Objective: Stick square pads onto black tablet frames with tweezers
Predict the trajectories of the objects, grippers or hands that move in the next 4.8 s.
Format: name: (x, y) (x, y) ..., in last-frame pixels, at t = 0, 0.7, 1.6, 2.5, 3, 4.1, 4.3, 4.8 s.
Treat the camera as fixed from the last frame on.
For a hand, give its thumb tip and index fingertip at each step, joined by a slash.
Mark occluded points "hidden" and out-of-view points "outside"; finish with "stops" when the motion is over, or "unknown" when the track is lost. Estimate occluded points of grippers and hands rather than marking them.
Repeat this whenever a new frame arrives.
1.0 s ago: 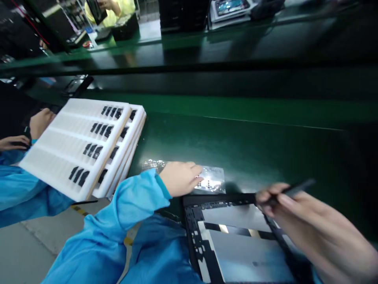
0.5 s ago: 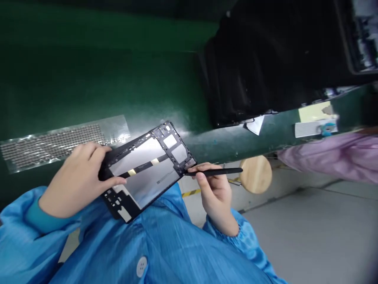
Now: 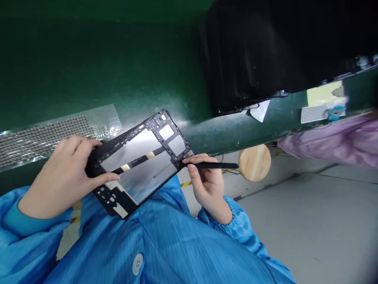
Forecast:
black tweezers: (211, 165) (188, 99) outside (229, 146) (182, 120) (76, 102) (73, 102) (62, 100)
black tablet frame with silver panel: (141, 163) (125, 90) outside outside outside hidden hidden hidden
black tablet frame with silver panel: hidden hidden outside (127, 149) (136, 198) (90, 162) stops
left hand: (118, 177)/(103, 145) (60, 116)/(59, 107) (232, 59)/(216, 36) (86, 187)/(83, 139) (54, 208)/(86, 164) (80, 129)/(80, 128) (80, 129)/(80, 130) (81, 129)/(72, 132)
right hand: (187, 166)/(188, 162) (151, 109)/(153, 86) unknown

